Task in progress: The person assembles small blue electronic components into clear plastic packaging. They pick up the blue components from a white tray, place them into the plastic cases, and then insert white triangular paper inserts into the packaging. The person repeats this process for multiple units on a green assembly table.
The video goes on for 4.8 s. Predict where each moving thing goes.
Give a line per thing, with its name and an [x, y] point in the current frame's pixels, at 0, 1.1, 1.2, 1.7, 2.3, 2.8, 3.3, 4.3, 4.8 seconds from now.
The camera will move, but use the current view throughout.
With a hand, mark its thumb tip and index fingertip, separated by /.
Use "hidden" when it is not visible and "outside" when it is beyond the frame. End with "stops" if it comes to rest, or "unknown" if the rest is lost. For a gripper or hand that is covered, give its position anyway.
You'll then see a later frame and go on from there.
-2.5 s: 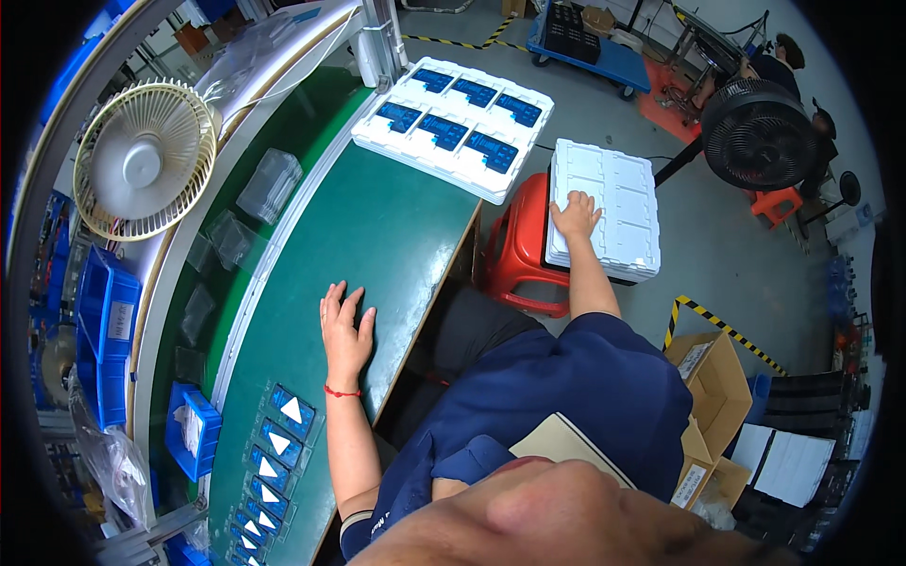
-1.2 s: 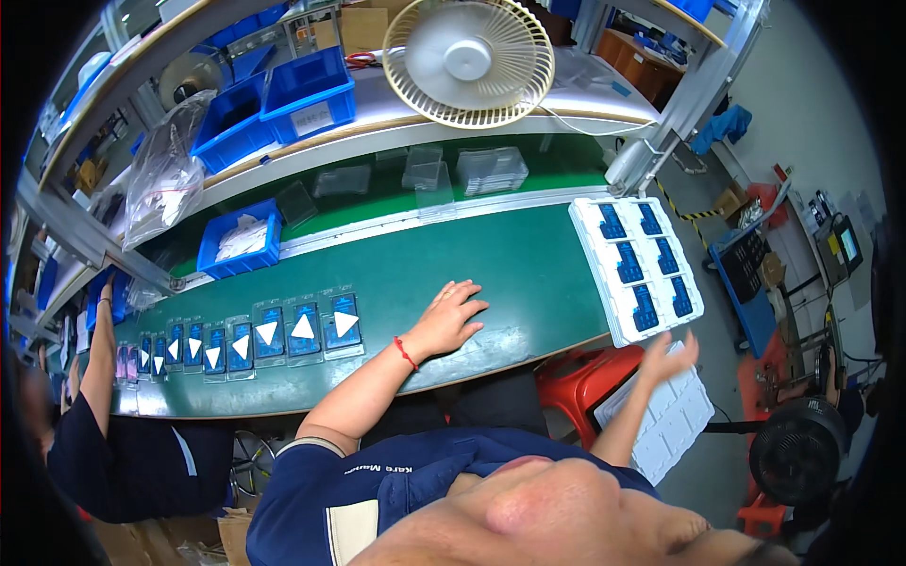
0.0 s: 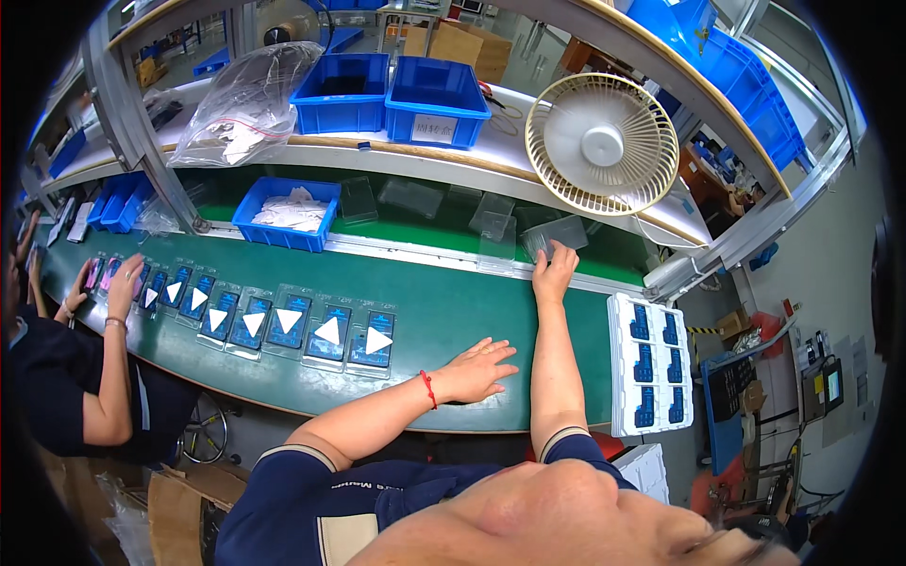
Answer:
clear plastic case: [553, 238] [484, 320] [487, 326] [507, 351] [522, 342] [516, 346] [516, 348] [564, 335] [573, 339]
clear plastic case: hidden hidden hidden hidden [503, 312] [503, 312] [503, 312] [500, 322] [516, 330]
right hand: [542, 252]/[553, 242] [486, 364]/[493, 344] [486, 367]/[500, 331] [504, 353]/[518, 310] [508, 351]/[532, 309] [502, 357]/[528, 313] [506, 352]/[529, 315] [536, 349]/[565, 326] [477, 260]/[510, 231]

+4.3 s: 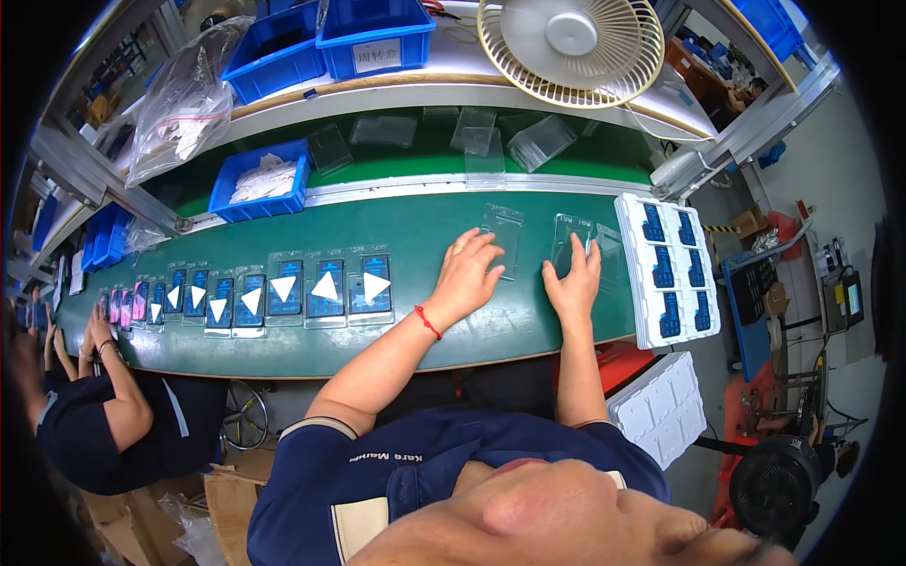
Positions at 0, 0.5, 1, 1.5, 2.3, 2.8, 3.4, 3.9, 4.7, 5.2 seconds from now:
clear plastic case: [500, 241] [521, 247] [540, 253] stops
clear plastic case: [484, 157] [482, 151] [453, 223] [459, 241] [483, 240] hidden hidden [510, 255] stops
clear plastic case: hidden hidden hidden hidden [451, 235] hidden hidden [468, 253] stops
clear plastic case: [330, 149] [330, 149] [330, 149] [330, 149] [330, 149] [330, 149] [335, 162] [414, 231] [410, 244] hidden
left hand: [498, 269]/[499, 255] [506, 280]/[511, 255] [441, 206]/[442, 208] [452, 219]/[458, 223] [441, 216]/[443, 218] [451, 238]/[447, 219] [475, 266]/[470, 230] [431, 242]/[415, 242] [462, 300]/[469, 256] [457, 281]/[456, 240]
right hand: [546, 264]/[572, 235] [467, 179]/[496, 144] [440, 249]/[466, 196] [454, 235]/[467, 199] [477, 231]/[495, 208] [360, 186]/[363, 159] [360, 175]/[348, 168] [470, 291]/[469, 269] [555, 295]/[585, 262] [654, 280]/[673, 272]

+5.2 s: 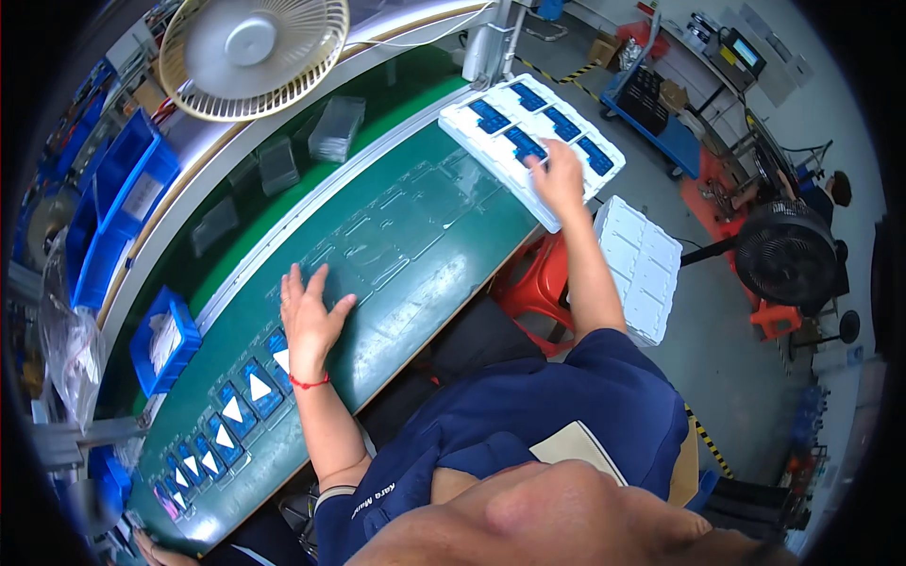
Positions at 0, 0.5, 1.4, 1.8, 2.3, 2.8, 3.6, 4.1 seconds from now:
left hand: [348, 303]/[322, 270] [333, 290]/[311, 265] stops
right hand: [526, 164]/[540, 143] [576, 149]/[594, 139] [546, 177]/[568, 160] [555, 135]/[572, 127] [547, 118]/[567, 103] [509, 149]/[524, 137] [521, 95]/[532, 82] [483, 110]/[491, 96]

